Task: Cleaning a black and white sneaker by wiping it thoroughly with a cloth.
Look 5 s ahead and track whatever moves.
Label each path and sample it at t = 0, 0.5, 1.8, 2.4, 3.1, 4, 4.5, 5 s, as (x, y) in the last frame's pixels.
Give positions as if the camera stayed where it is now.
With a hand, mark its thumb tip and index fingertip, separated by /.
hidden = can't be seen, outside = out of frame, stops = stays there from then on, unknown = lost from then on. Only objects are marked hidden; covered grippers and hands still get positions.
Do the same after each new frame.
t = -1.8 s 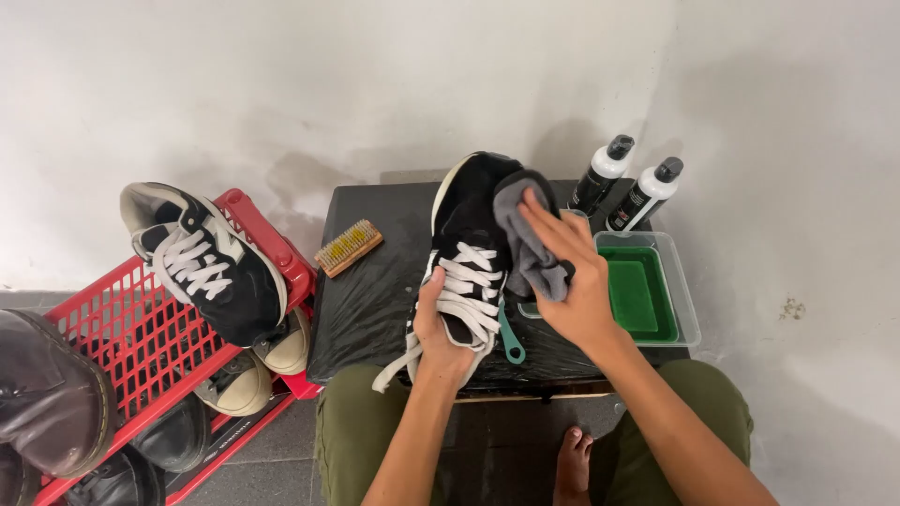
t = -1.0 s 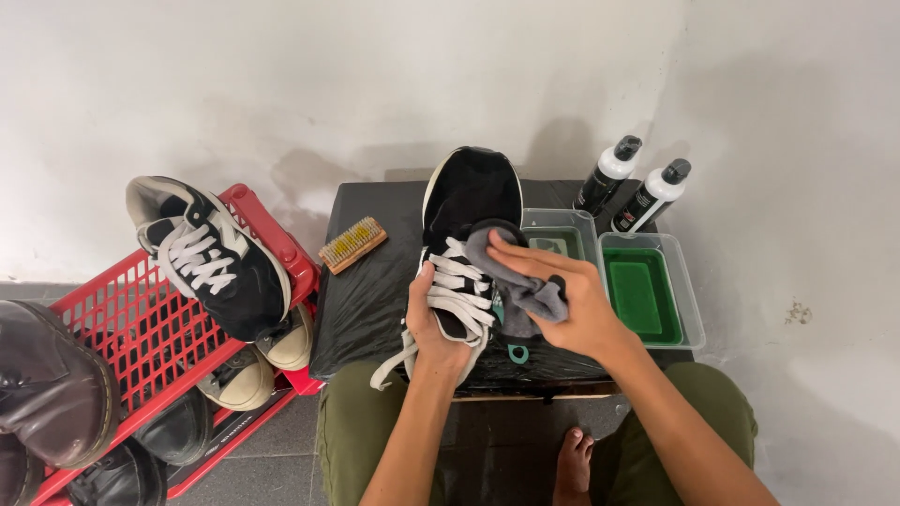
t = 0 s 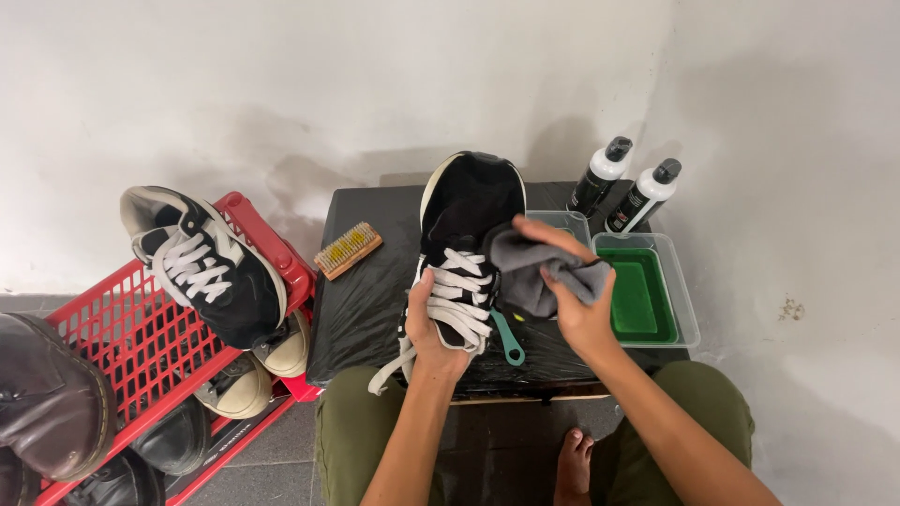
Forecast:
black and white sneaker: (465, 250) (459, 255) (438, 289) (442, 289) (468, 265) (466, 269) (491, 260) (479, 260)
gray cloth: (543, 273) (528, 286) (511, 295) (516, 294) (557, 310) (536, 253) (562, 242) (542, 244)
left hand: (433, 260)/(451, 281) (438, 255)/(447, 302) (515, 305)/(491, 274) (503, 286)/(476, 267) (516, 294)/(502, 292) (419, 235)/(469, 265) (518, 335)/(519, 307) (506, 310)/(505, 273)
right hand: (540, 258)/(517, 228) (521, 275)/(503, 270) (489, 317)/(483, 288) (503, 310)/(489, 284) (538, 338)/(528, 294) (527, 248)/(527, 217) (545, 245)/(560, 191) (526, 255)/(527, 208)

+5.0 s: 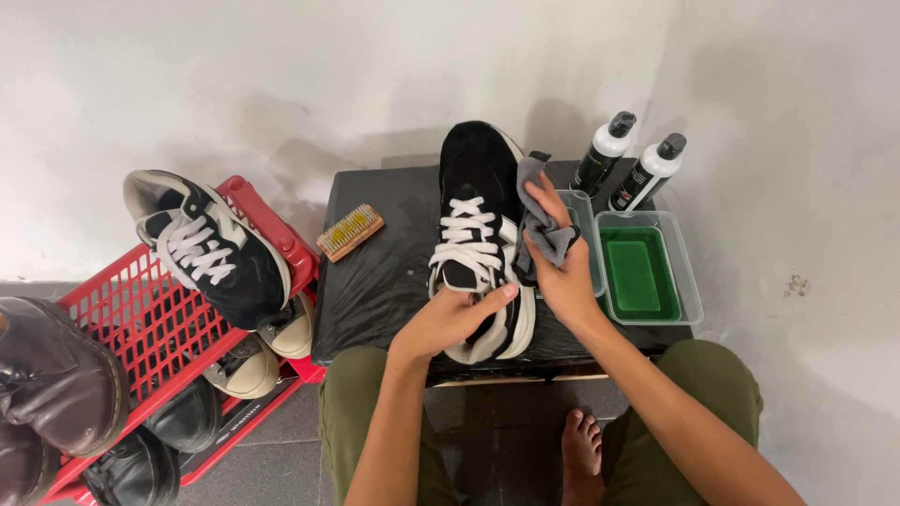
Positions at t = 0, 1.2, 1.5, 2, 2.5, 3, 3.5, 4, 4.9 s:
black and white sneaker: (480, 236) (420, 204) (428, 208) (396, 206) (437, 207) (443, 217) (461, 211) (479, 216) (468, 218)
gray cloth: (543, 218) (488, 287) (530, 274) (494, 312) (504, 279) (560, 269) (502, 283) (551, 250) (547, 267)
left hand: (507, 285)/(506, 249) (433, 227)/(404, 238) (431, 225)/(403, 230) (396, 220)/(376, 234) (457, 241)/(429, 228) (451, 249)/(431, 228) (459, 244)/(469, 231) (498, 258)/(466, 244) (478, 258)/(469, 240)
right hand: (527, 230)/(527, 181) (484, 302)/(457, 279) (538, 282)/(509, 258) (489, 318)/(465, 301) (495, 296)/(475, 262) (571, 259)/(560, 224) (496, 301)/(473, 272) (540, 255)/(549, 220) (550, 268)/(535, 221)

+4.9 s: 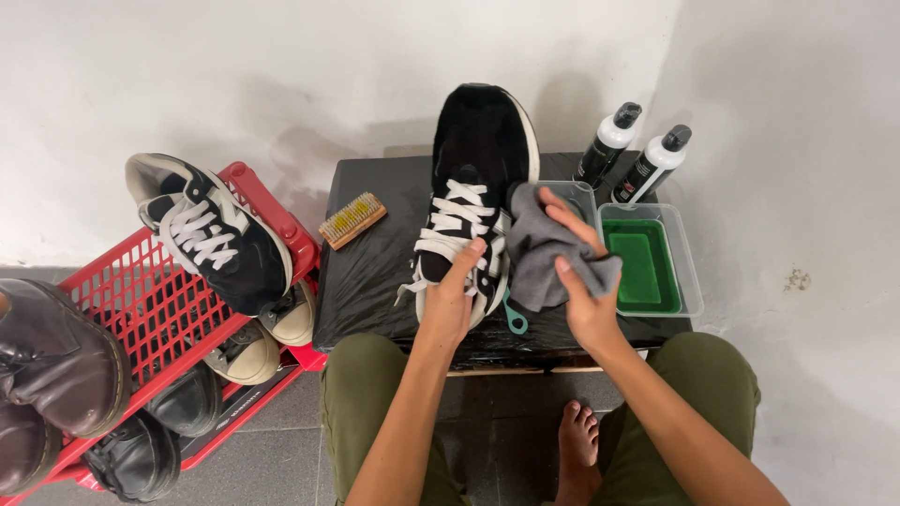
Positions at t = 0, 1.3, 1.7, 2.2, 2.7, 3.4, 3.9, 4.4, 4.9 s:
black and white sneaker: (474, 205) (468, 236) (474, 247) (475, 247) (457, 261) (474, 251) (469, 251) (482, 262) (497, 238)
gray cloth: (553, 253) (535, 244) (574, 273) (550, 252) (552, 273) (551, 273) (548, 279) (556, 311) (562, 284)
left hand: (483, 244)/(474, 228) (404, 265)/(467, 242) (399, 280)/(461, 245) (417, 269)/(463, 277) (368, 266)/(419, 233) (467, 307)/(445, 261) (439, 285)/(427, 244) (444, 311)/(450, 268) (455, 257)/(437, 252)
right hand: (556, 253)/(542, 207) (526, 263)/(513, 218) (580, 267)/(556, 228) (539, 266)/(527, 225) (536, 259)/(528, 219) (525, 271)/(534, 215) (514, 310)/(510, 263) (503, 355)/(488, 291) (486, 285)/(532, 204)

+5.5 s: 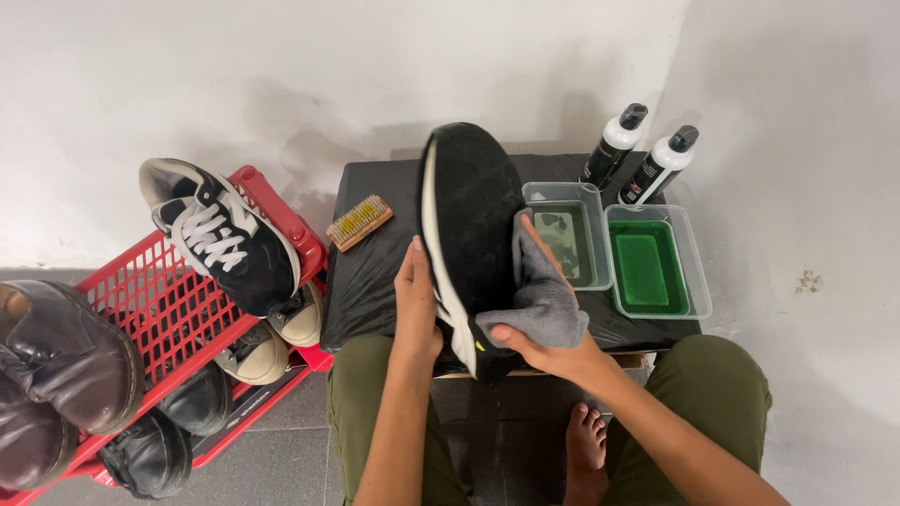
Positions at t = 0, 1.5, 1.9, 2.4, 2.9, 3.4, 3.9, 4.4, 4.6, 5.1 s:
gray cloth: (540, 298) (547, 268) (540, 258) (554, 266) (517, 293) (552, 267) (510, 311) (502, 308) (496, 314) (540, 280)
left hand: (421, 234)/(422, 228) (428, 169)/(426, 184) (432, 194)/(429, 202) (423, 205)/(426, 210) (422, 199)/(427, 203) (411, 181)/(417, 193) (397, 182)/(409, 191) (393, 185)/(409, 193) (392, 185)/(409, 193) (402, 194)/(408, 198)
right hand: (491, 315)/(521, 284) (510, 275)/(531, 295) (490, 280)/(512, 211) (517, 275)/(517, 242) (476, 320)/(480, 243) (511, 274)/(508, 278) (479, 349)/(464, 289) (477, 327)/(465, 288) (468, 339)/(460, 296) (508, 281)/(500, 267)

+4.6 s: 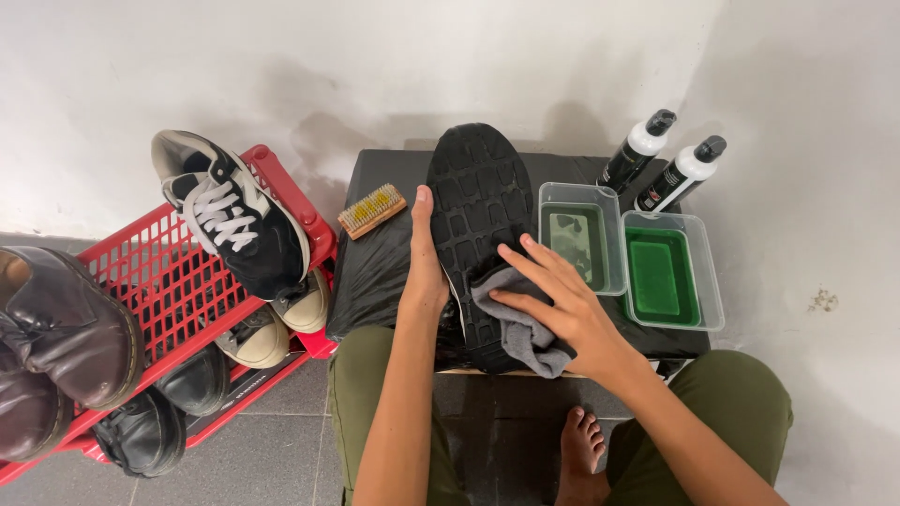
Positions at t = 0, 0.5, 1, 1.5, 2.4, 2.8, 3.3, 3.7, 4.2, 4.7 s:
black and white sneaker: (484, 246) (488, 247) (482, 249) (475, 249) (477, 251) (487, 260) (505, 264) stops
gray cloth: (523, 316) (568, 284) (542, 304) (557, 308) (544, 329) (610, 280) (627, 247) (577, 250) (577, 255) (638, 238)
left hand: (426, 177)/(433, 186) (434, 187)/(431, 191) (426, 188)/(428, 196) (409, 176)/(430, 184) (423, 197)/(428, 192) (454, 228)/(444, 179) (469, 234)/(452, 189) (463, 246)/(441, 205) (485, 255)/(452, 205) (469, 244)/(448, 201)
right hand: (492, 340)/(486, 296) (536, 283)/(527, 268) (528, 313)/(504, 287) (530, 315)/(521, 286) (523, 346)/(511, 311) (584, 272)/(573, 248) (599, 240)/(596, 219) (545, 251)/(557, 212) (562, 255)/(557, 218) (602, 235)/(596, 207)

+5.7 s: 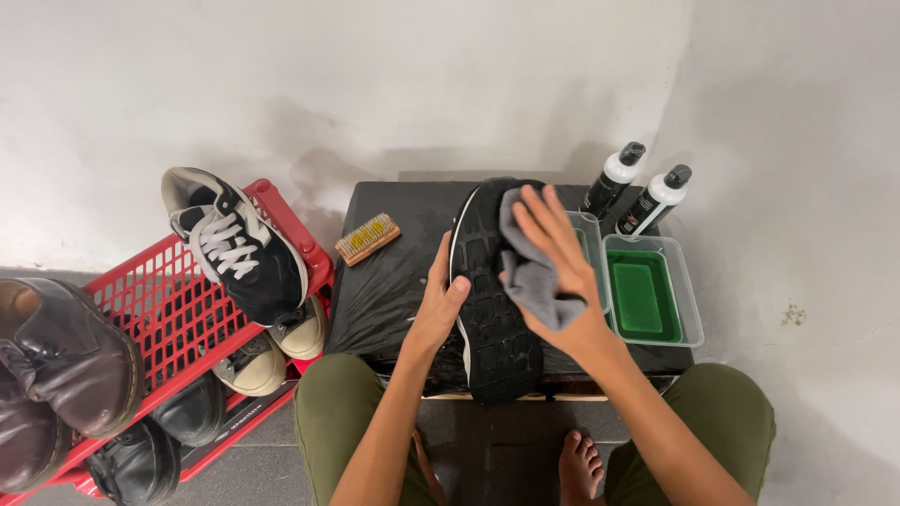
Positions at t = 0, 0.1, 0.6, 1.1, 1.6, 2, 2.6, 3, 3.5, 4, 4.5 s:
black and white sneaker: (495, 288) (493, 293) (507, 291) (490, 287) (468, 273) (477, 271) (501, 260) (505, 262) (468, 259) (466, 250) (463, 276)
gray cloth: (534, 264) (525, 267) (540, 255) (508, 305) (556, 277) (529, 293) (565, 273) (581, 263) (568, 260) (517, 280) (513, 291)
left hand: (469, 275)/(448, 230) (473, 274)/(450, 226) (488, 286)/(465, 233) (451, 268)/(436, 232) (421, 236)/(424, 205) (412, 243)/(430, 214) (462, 261)/(447, 227) (467, 265)/(452, 276) (450, 254)/(429, 224) (455, 254)/(405, 245) (461, 259)/(418, 243)
right hand: (503, 263)/(512, 209) (488, 271)/(498, 211) (502, 255)/(509, 196) (479, 302)/(481, 252) (520, 282)/(517, 241) (495, 320)/(509, 300) (525, 276)/(538, 271) (554, 264)/(562, 248) (551, 271)/(543, 250) (502, 300)/(514, 246) (487, 302)/(489, 244)

